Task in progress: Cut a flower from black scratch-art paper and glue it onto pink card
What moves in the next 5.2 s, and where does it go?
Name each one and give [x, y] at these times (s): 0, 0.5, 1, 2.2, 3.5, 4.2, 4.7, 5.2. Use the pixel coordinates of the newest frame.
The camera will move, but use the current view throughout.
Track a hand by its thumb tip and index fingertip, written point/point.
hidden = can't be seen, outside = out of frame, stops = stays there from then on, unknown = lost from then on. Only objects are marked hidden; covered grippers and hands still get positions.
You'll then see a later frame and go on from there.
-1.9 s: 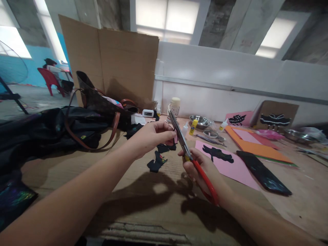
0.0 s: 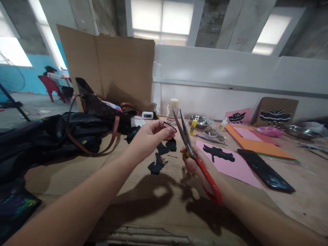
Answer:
large scissors with red and yellow handles: [191, 152] [187, 153] [187, 154] [187, 153] [187, 153] [188, 153] [199, 150] [198, 152]
small pink and black paper strip: [170, 127] [168, 125] [168, 126] [169, 126] [168, 127] [169, 126] [181, 153] [183, 152]
left hand: [179, 129]/[174, 132] [178, 129]/[174, 131] [178, 131]/[175, 132] [178, 131]/[175, 131] [177, 130]/[174, 131] [176, 129]/[172, 131] [188, 158]/[181, 162] [188, 156]/[183, 160]
right hand: [185, 156]/[181, 153] [182, 161]/[178, 156] [182, 162]/[178, 157] [181, 160]/[179, 158] [181, 161]/[180, 159] [181, 159]/[179, 158] [182, 153]/[186, 146] [182, 156]/[186, 147]

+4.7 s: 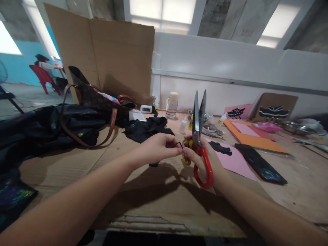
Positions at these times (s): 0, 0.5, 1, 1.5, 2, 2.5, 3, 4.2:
large scissors with red and yellow handles: [198, 143] [197, 145] [190, 146] [186, 148] stops
small pink and black paper strip: [180, 146] [182, 145] [175, 123] [172, 121] stops
left hand: [187, 150]/[180, 155] [187, 149]/[182, 153] [181, 127]/[174, 131] [177, 124]/[173, 129] stops
right hand: [182, 146]/[185, 140] [181, 149]/[185, 140] [181, 151]/[179, 146] [179, 154]/[178, 150] [177, 154]/[177, 149] [178, 153]/[178, 150] [178, 154]/[178, 150] [182, 154]/[176, 149]

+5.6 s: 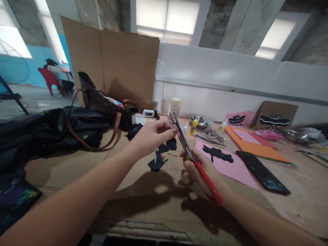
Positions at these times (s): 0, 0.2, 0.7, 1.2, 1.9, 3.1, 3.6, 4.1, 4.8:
large scissors with red and yellow handles: [189, 153] [189, 153] [189, 153] [189, 153] [201, 148] [198, 149] [194, 151] [188, 152] [189, 153]
small pink and black paper strip: [175, 127] [175, 127] [175, 127] [175, 127] [185, 151] [186, 152] [181, 135] [177, 131] [177, 132]
left hand: [181, 132]/[175, 136] [181, 131]/[175, 136] [180, 132]/[175, 136] [179, 132]/[175, 136] [189, 154]/[182, 159] [188, 156]/[183, 157] [186, 138]/[179, 139] [182, 132]/[176, 136] [182, 133]/[175, 137]
right hand: [183, 159]/[181, 157] [182, 160]/[180, 158] [181, 159]/[182, 160] [179, 160]/[181, 159] [184, 151]/[189, 143] [184, 155]/[187, 145] [184, 156]/[183, 151] [184, 159]/[179, 153] [182, 159]/[179, 154]

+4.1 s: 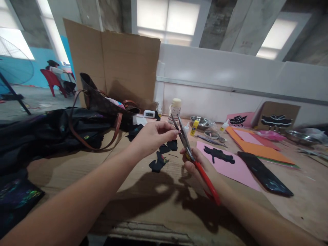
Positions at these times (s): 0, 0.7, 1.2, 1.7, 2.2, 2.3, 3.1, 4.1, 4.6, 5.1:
left hand: [183, 133]/[177, 136] [183, 134]/[176, 137] [183, 135]/[176, 137] [183, 136]/[175, 138] [183, 135]/[175, 137] [183, 135]/[175, 137] [186, 138]/[179, 139] [184, 138]/[178, 139] [181, 132]/[178, 132] [180, 132]/[175, 127]

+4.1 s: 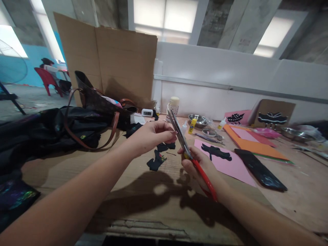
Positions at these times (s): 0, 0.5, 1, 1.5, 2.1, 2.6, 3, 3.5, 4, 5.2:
large scissors with red and yellow handles: [187, 150] [187, 149] [187, 151] [187, 151] [187, 151] [188, 144] [183, 144] stops
small pink and black paper strip: [175, 133] [173, 125] [173, 126] [173, 127] [172, 127] [174, 125] [167, 131] hidden hidden [176, 157]
small white glue bottle with yellow label: [184, 127] [184, 127] [184, 127] [184, 127] [184, 127] [184, 127] [184, 127] [184, 127] [184, 127] [192, 137]
left hand: [181, 135]/[174, 137] [178, 130]/[175, 130] [177, 130]/[172, 125] [175, 130]/[171, 124] [175, 132]/[170, 124] [177, 129]/[177, 124] [168, 131]/[169, 131] [170, 143]/[168, 143] [178, 145]/[177, 147] [170, 160]/[169, 162]
right hand: [180, 158]/[179, 154] [181, 154]/[179, 149] [181, 156]/[177, 151] [182, 157]/[177, 152] [179, 159]/[177, 154] [184, 149]/[185, 138] [188, 148]/[183, 143] [176, 157]/[173, 160] [211, 156]/[208, 163] [189, 139]/[188, 143]

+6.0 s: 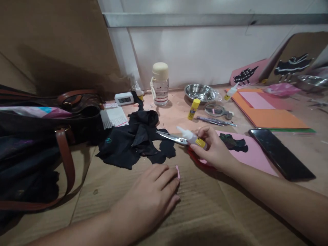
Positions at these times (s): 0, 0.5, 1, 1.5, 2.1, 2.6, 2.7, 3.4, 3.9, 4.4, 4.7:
large scissors with red and yellow handles: [184, 142] [184, 142] [184, 142] [184, 142] [184, 142] [184, 142] [184, 142] [189, 144] [297, 64] hidden hidden
small pink and black paper strip: [178, 172] [178, 172] [178, 172] [182, 169] [184, 158] hidden hidden hidden hidden hidden hidden
small white glue bottle with yellow label: [192, 138] [193, 123] [190, 124] stops
left hand: [179, 195]/[182, 181] [179, 201]/[185, 179] [176, 198]/[186, 178] [179, 198]/[186, 177] [183, 177]/[181, 163] unknown
right hand: [191, 145]/[199, 138] [188, 128]/[191, 122] [196, 126]/[199, 119] [187, 166]/[184, 167] [189, 158]/[195, 156] unknown

